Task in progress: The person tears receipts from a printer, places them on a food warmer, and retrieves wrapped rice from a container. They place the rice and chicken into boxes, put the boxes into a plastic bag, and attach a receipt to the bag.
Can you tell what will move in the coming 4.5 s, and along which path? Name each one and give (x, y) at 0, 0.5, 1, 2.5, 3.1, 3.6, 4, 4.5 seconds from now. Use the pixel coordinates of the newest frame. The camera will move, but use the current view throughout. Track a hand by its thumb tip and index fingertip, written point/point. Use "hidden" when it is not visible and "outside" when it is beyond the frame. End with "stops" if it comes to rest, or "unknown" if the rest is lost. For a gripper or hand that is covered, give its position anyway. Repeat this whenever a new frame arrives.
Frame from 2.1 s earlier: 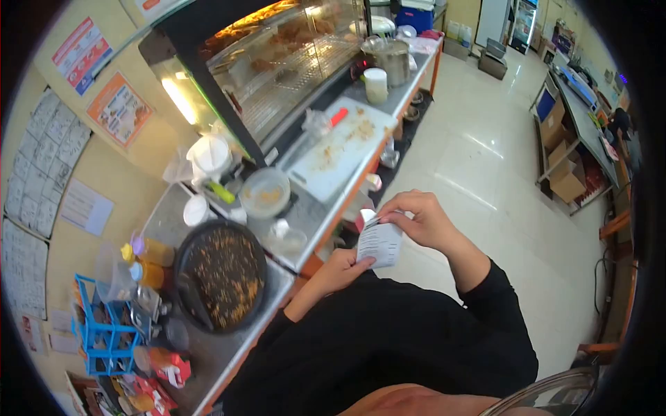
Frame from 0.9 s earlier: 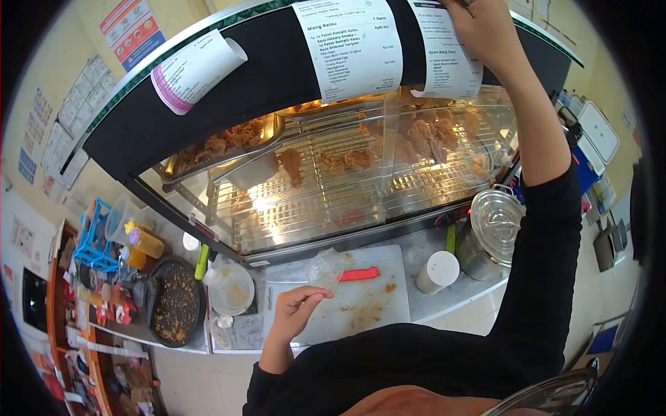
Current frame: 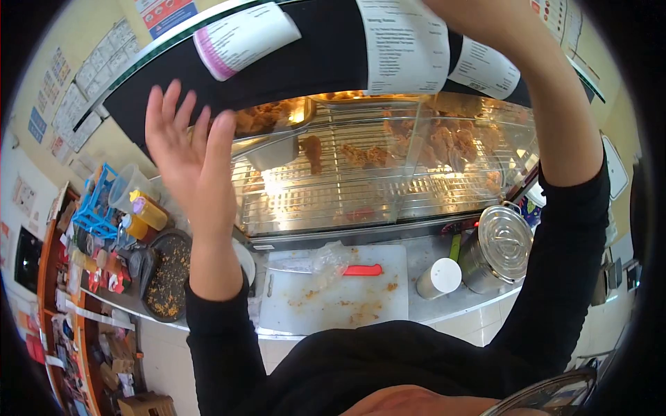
pink-striped receipt: (246, 40) (266, 74) (258, 79) hidden hidden hidden hidden hidden
blue cooler lid: (615, 166) (615, 166) (615, 166) (615, 166) (615, 166) (609, 168) (601, 173) (587, 184)
left hand: (227, 113)/(164, 88) (294, 108)/(276, 88) (283, 136)/(289, 150) (608, 261)/(607, 262) (621, 218)/(621, 213) (619, 189)/(622, 177) (618, 186)/(619, 191) (615, 197)/(613, 205)
right hand: outside outside (264, 16)/(260, 10) (621, 301)/(624, 291) (629, 233)/(629, 228) (623, 215)/(622, 213) (620, 189)/(620, 189) (599, 143)/(597, 140)

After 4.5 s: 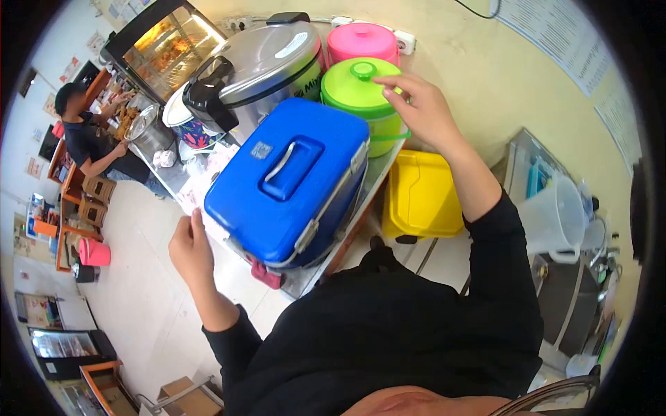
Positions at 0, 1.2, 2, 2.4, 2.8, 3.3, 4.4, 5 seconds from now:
paper-wrapped rice ball: hidden (346, 144) (297, 143) (276, 209) (286, 222) (246, 243) (232, 231) (240, 238)
paper-wrapped rice ball: hidden (367, 118) hidden hidden hidden hidden (289, 229) (303, 203)
paper-wrapped rice ball: hidden hidden hidden hidden hidden hidden (360, 103) (347, 108)

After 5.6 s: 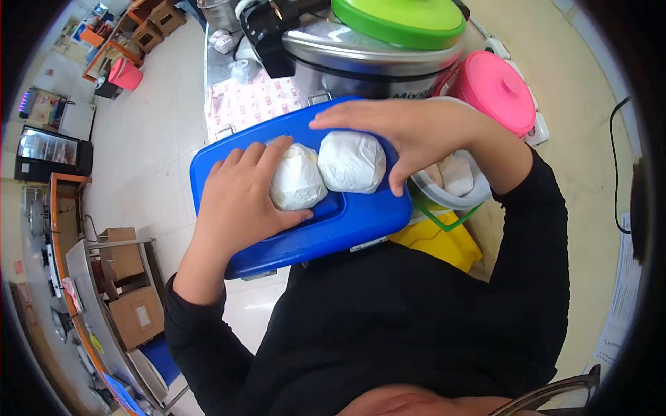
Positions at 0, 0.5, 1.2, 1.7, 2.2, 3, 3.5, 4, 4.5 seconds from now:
round green lid: (399, 18) (417, 39) (450, 147) (449, 146) (449, 146) (449, 146) (449, 146) hidden hidden
paper-wrapped rice ball: hidden hidden hidden hidden (122, 287) (104, 186) (120, 86) (158, 31) outside
paper-wrapped rice ball: (297, 177) (298, 179) (298, 173) (266, 186) (116, 259) (101, 164) (128, 67) outside outside
paper-wrapped rice ball: (352, 161) (350, 161) (350, 161) (333, 169) (143, 248) (126, 119) (145, 58) outside outside
left hand: (296, 213)/(287, 141) (301, 214)/(284, 141) (296, 215)/(289, 136) (256, 221)/(254, 154) (118, 282)/(117, 240) (93, 172)/(108, 165) (123, 70)/(132, 68) outside outside
right hand: (386, 176)/(324, 118) (438, 7)/outside (449, 145)/(454, 112) (319, 204)/(320, 145) (128, 275)/(124, 234) (109, 131)/(119, 108) (128, 65)/(141, 48) outside outside

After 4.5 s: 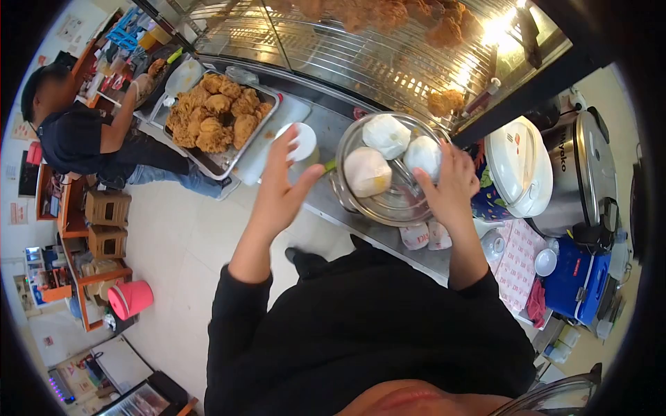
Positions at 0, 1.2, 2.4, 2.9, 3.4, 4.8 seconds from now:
clear tub of yellow-orange food: hidden hidden (88, 76) (104, 60) (123, 52) (123, 51)
left hand: (317, 169)/(295, 131) (96, 255)/(101, 254) (77, 158)/(79, 157) (88, 100)/(90, 97) (100, 81)/(103, 78) (102, 81)/(107, 71)
right hand: (417, 173)/(446, 141) (72, 227)/(71, 226) (87, 81)/(86, 74) (101, 60)/(104, 49) (120, 52)/(124, 42) (100, 79)/(105, 74)

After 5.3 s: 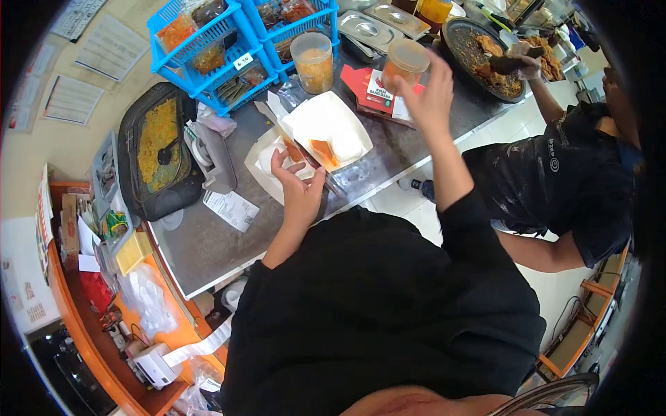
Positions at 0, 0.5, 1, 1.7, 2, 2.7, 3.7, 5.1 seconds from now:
lidded jar of red-orange seasoning: (404, 68) (444, 48) (433, 53) (438, 49) stops
red takeaway box: (380, 96) (380, 96) (380, 96) (391, 97) (392, 96) (396, 94) (391, 96) (390, 96)
small white order slip: (403, 109) (403, 109) (403, 109) (403, 109) (403, 109) (463, 84) (450, 87) (415, 146)
left hand: (322, 171)/(279, 151) (327, 172)/(278, 155) (308, 176)/(269, 163) (281, 189)/(246, 178) (272, 193)/(238, 183) (266, 197)/(235, 184) (272, 196)/(242, 184) (224, 222)/(204, 219)
right hand: (396, 79)/(421, 53) (434, 46)/(457, 31) (424, 53)/(442, 43) (388, 96)/(396, 83) (423, 86)/(430, 72) (435, 75)/(452, 72) (457, 86)/(462, 83) (421, 147)/(424, 142)

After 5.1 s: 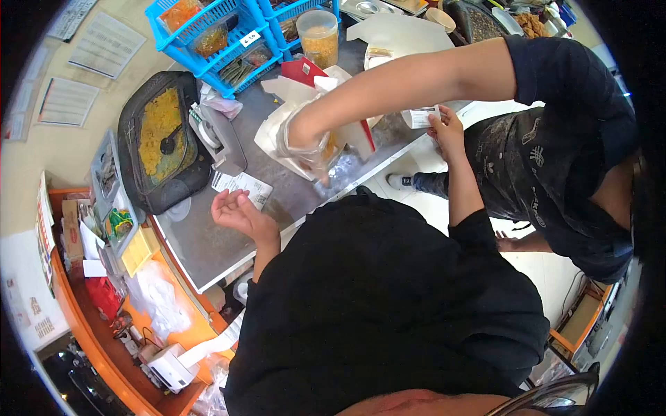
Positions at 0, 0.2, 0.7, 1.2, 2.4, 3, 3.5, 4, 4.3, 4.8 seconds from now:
red takeaway box: (283, 140) (283, 140) (297, 141) (296, 158) (305, 194) (302, 192) (307, 191) (303, 166) (274, 143) (281, 139)
red takeaway box: (349, 104) (349, 104) (349, 104) (349, 104) (349, 104) (349, 104) (349, 104) (336, 104) (355, 117) (363, 141)
small white order slip: (423, 116) (443, 96) (414, 66) stops
left hand: (241, 195)/(220, 194) (266, 187)/(241, 181) (362, 144)/(333, 122) (309, 211)/(308, 203) (282, 220)/(262, 218) (281, 198)/(257, 185) (295, 188)/(275, 184) (315, 185)/(282, 149) (327, 154)/(293, 121) (339, 153)/(314, 140)
right hand: (430, 113)/(432, 110) (444, 101)/(447, 99) (423, 57)/(431, 45) (354, 155)/(341, 125) (316, 176)/(321, 149) (295, 164)/(285, 149) (292, 166)/(295, 161) (346, 118)/(357, 96) (397, 138)/(390, 134) (400, 123)/(406, 107)

